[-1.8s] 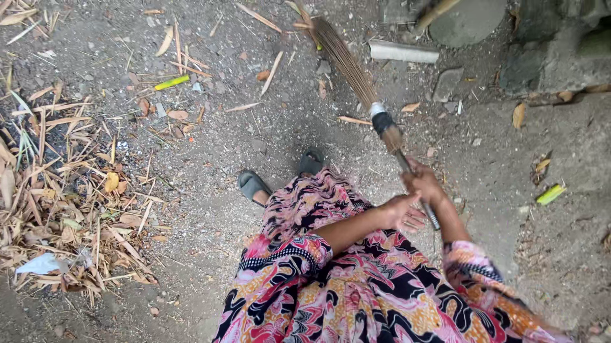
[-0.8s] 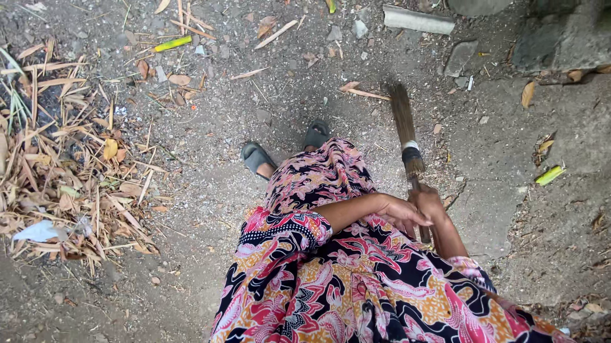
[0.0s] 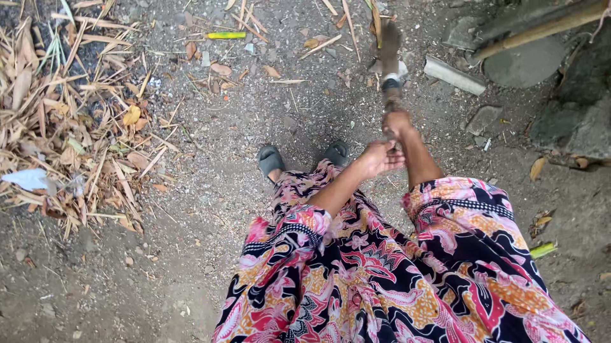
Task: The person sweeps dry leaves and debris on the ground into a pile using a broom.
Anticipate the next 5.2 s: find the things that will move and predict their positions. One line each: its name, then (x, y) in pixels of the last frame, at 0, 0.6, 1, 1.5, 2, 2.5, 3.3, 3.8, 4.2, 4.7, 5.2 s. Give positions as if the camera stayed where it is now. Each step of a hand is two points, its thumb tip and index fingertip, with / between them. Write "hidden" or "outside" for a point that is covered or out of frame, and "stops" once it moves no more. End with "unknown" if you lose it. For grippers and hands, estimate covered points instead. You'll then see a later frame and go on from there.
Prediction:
stick broom: (390, 84) (343, 72) (235, 99) (266, 119) (217, 143) (219, 128) (276, 142) (172, 162) (263, 136) (223, 126) (336, 79)
bright yellow-green leaf: (225, 35) (225, 35) (230, 46) (204, 115) (204, 115) (204, 115) (204, 115) (150, 149) (163, 149) stops
left hand: (391, 145)/(397, 151) (362, 145)/(362, 149) (284, 146)/(289, 144) (290, 189)/(293, 191) (265, 197)/(271, 198) (240, 175)/(249, 182) (280, 196)/(282, 205) (230, 209)/(234, 212) (269, 191)/(270, 199) (265, 189)/(269, 192) (332, 146)/(332, 153)
right hand: (386, 122)/(385, 119) (347, 104)/(347, 113) (266, 133)/(265, 130) (282, 161)/(281, 158) (251, 179)/(247, 169) (239, 156)/(238, 155) (287, 172)/(286, 172) (223, 190)/(219, 180) (274, 163)/(273, 165) (258, 164)/(255, 159) (330, 114)/(331, 116)

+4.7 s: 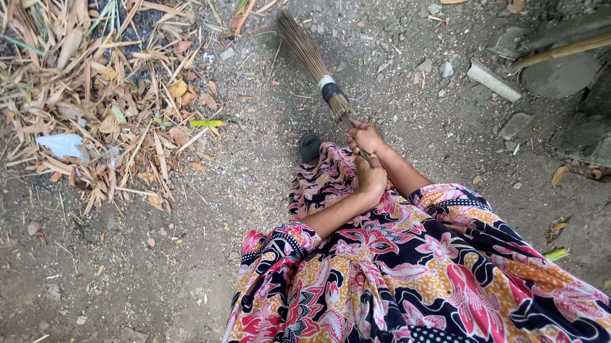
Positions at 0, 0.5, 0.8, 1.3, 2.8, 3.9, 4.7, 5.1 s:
stick broom: (329, 88) (447, 52) (514, 16) outside outside outside outside outside
broad tan dry leaf: (516, 5) (516, 5) (516, 5) (516, 5) outside outside outside outside
left hand: (374, 151)/(374, 155) (442, 114)/(439, 122) (506, 81)/(504, 90) (522, 31)/(515, 36) (608, 5)/outside outside outside outside
right hand: (350, 132)/(346, 126) (425, 90)/(425, 91) (489, 58)/(489, 58) (483, 19)/(480, 15) outside outside outside outside

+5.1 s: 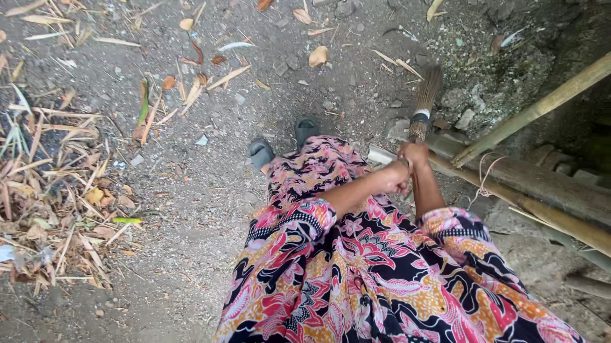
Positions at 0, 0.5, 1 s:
stick broom: (421, 116) (353, 101) (399, 116)
left hand: (410, 162)/(410, 171) (392, 197)/(388, 199) (380, 156)/(379, 158)
right hand: (400, 137)/(400, 138) (366, 160)/(365, 149) (385, 142)/(384, 139)

